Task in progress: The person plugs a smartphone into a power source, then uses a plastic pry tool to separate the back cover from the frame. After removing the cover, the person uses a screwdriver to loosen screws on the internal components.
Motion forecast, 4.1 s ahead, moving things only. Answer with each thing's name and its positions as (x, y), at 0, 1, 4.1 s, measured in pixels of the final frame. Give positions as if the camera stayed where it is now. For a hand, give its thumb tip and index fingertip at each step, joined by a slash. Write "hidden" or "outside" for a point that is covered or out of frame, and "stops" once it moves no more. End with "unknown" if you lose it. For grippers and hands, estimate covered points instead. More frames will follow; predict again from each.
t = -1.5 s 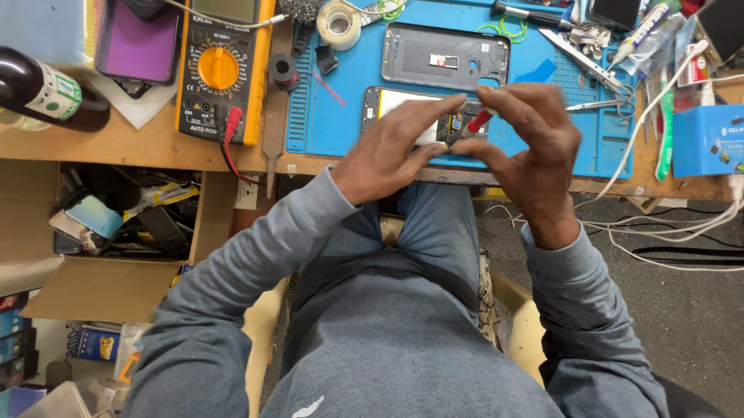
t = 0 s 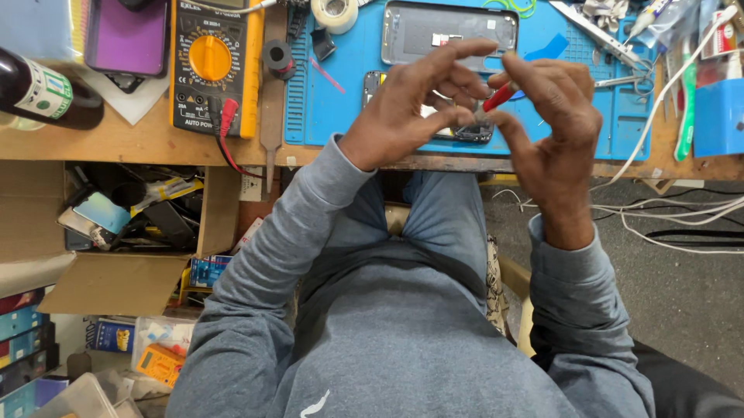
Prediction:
red-handled screwdriver: (498, 98) (489, 105) outside
left hand: (477, 123)/(491, 49) (445, 127)/(448, 120) (477, 230)/(504, 229)
right hand: (481, 108)/(503, 56) (479, 115)/(495, 71) outside

